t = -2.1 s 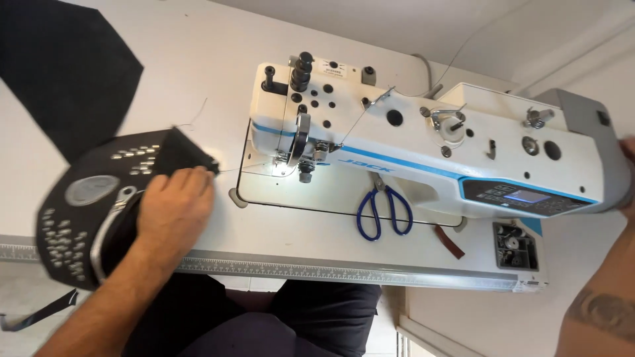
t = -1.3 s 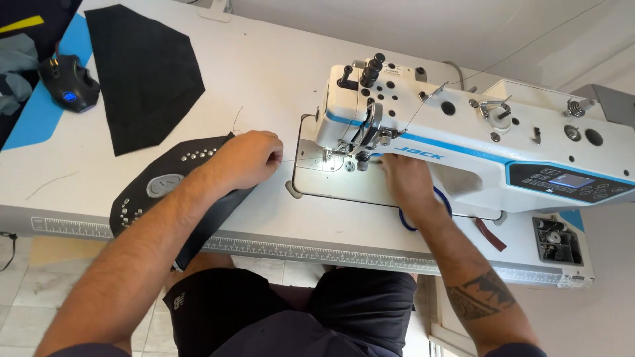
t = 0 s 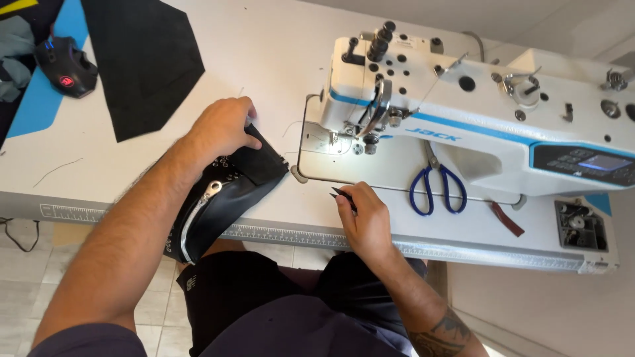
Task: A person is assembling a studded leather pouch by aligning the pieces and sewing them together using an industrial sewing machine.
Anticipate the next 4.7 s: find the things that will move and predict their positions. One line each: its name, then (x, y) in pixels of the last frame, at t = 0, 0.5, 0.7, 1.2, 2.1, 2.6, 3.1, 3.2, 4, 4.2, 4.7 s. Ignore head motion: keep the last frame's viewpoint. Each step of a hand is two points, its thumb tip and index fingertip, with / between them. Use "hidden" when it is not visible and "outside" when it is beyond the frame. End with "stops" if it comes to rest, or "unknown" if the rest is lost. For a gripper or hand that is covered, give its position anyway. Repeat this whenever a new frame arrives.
studded black leather pouch: (226, 193) (235, 197) (229, 196) (223, 197) (232, 200) (261, 187) (276, 176) (270, 178) (242, 194) (243, 192) (244, 200)
black thread snips: (344, 196) (326, 185) (303, 156) (292, 145) (391, 185) stops
left hand: (258, 145)/(249, 120) (272, 137)/(274, 127) (270, 131)/(270, 123) (266, 120)/(263, 118) (257, 164)/(252, 130) (252, 209)/(271, 200) (235, 166)/(243, 138) (148, 155)/(154, 164) (293, 236)/(264, 219) (285, 232)/(257, 213) (215, 226)/(209, 219)
right hand: (340, 194)/(339, 194) (313, 174)/(312, 175) (283, 148)/(294, 151) (270, 142)/(288, 147) (299, 177)/(299, 181) (337, 201)/(335, 209) (346, 215)/(357, 231) (347, 215)/(356, 231) (328, 246)/(338, 256) (330, 241)/(336, 251) (334, 235)/(340, 247)

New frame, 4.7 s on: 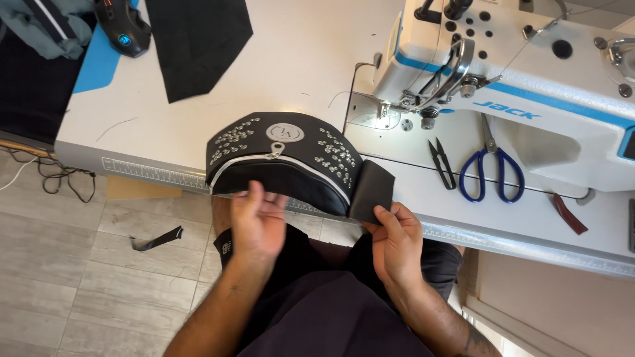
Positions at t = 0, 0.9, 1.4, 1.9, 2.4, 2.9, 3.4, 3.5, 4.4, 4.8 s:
studded black leather pouch: (293, 164) (264, 164) (300, 156) (322, 148) (330, 148) (307, 147) (305, 146) (306, 145) (318, 147) (313, 134)
left hand: (259, 189)/(253, 182) (158, 162)/(171, 143) (208, 158)/(212, 151) (271, 150)/(268, 139) (303, 120)/(305, 109) (347, 195)/(358, 185) (336, 180)/(341, 174) (339, 181)/(342, 174) (339, 71)/(350, 46) (347, 191)/(364, 153)
right hand: (378, 209)/(384, 221) (372, 206)/(373, 206) (387, 200)/(393, 212) (402, 193)/(404, 204) (431, 204)/(428, 191) (379, 199)/(371, 189) (379, 196)/(369, 188) (378, 196)/(369, 189) (390, 196)/(377, 186) (386, 185)/(378, 171)

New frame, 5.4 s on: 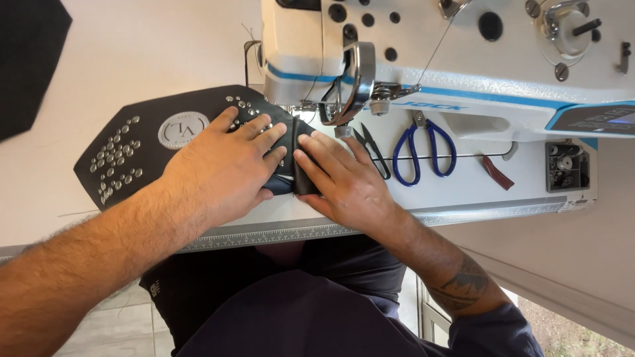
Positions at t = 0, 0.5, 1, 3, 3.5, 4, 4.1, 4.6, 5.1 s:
studded black leather pouch: (196, 146) (192, 138) (192, 136) (192, 129) (194, 136) (193, 136) (195, 138) (189, 144) (196, 135)
left hand: (272, 196)/(279, 148) (272, 187)/(278, 141) (272, 183)/(276, 136) (285, 210)/(296, 126) (289, 211)/(298, 126) (287, 209)/(301, 127) (286, 209)/(301, 129) (283, 210)/(291, 138) (286, 209)/(300, 129)
right hand: (298, 193)/(298, 152) (295, 185)/(299, 138) (297, 180)/(299, 134) unknown

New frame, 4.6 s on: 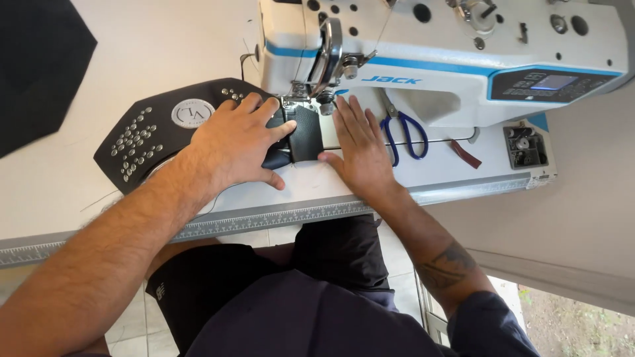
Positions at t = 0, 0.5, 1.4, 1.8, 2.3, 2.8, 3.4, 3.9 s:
studded black leather pouch: (201, 131) (205, 128) (205, 134) (207, 132) (204, 128) (203, 119) stops
left hand: (282, 191)/(285, 130) (284, 193)/(292, 123) (282, 197)/(290, 125) (283, 195)/(291, 126) (281, 190)/(292, 123) (279, 186)/(291, 120) (274, 174)/(281, 120) (268, 160)/(256, 134)
right hand: (314, 157)/(332, 115) (305, 153)/(315, 122) (289, 172)/(315, 118) (303, 169)/(313, 137) (303, 165)/(312, 138) (304, 164)/(312, 140) (297, 165)/(291, 147) (295, 165)/(289, 147)

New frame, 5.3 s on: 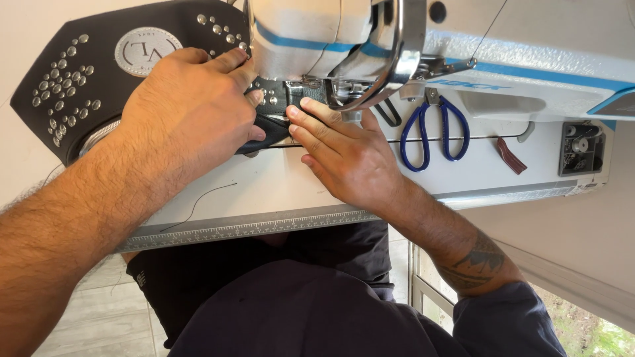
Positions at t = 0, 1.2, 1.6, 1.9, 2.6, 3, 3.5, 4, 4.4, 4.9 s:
studded black leather pouch: (161, 71) (153, 57) (164, 78) (166, 90) (166, 91) (168, 95) (168, 94) (167, 89) (166, 85) (166, 81)
left hand: (264, 138)/(240, 104) (261, 127)/(237, 96) (288, 129)/(283, 98) (313, 155)/(289, 100) (323, 162)/(290, 103) (325, 164)/(290, 106) (321, 162)/(290, 106) (313, 161)/(289, 103) (313, 159)/(289, 99) (311, 157)/(290, 94)
right hand: (301, 147)/(293, 129) (305, 142)/(293, 120) (320, 143)/(319, 118) (326, 137)/(331, 106) (326, 133)/(332, 103) (328, 140)/(331, 110) (332, 140)/(335, 115) stops

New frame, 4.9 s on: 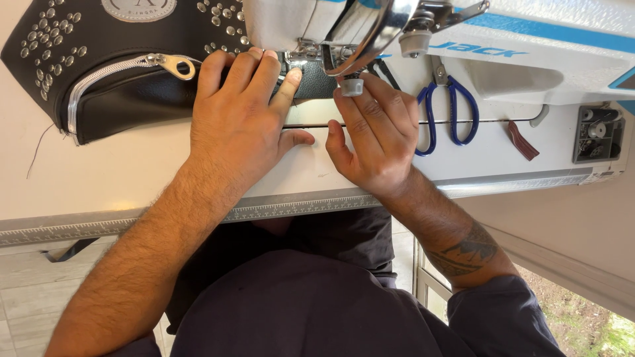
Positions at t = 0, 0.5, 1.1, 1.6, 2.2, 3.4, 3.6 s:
studded black leather pouch: (162, 56) (163, 51) (163, 55) (160, 52) (162, 50) (163, 42) (162, 40)
left hand: (313, 140)/(291, 73) (271, 83)/(274, 84) (273, 92)/(275, 90) (272, 94)/(275, 92) (273, 93)/(276, 89) (270, 84)/(277, 74) (270, 83)/(278, 74)
right hand: (335, 120)/(336, 93) (309, 122)/(293, 103) (304, 124)/(294, 104) (304, 126)/(291, 102) (305, 124)/(294, 101) (309, 123)/(293, 90) (307, 123)/(292, 89)

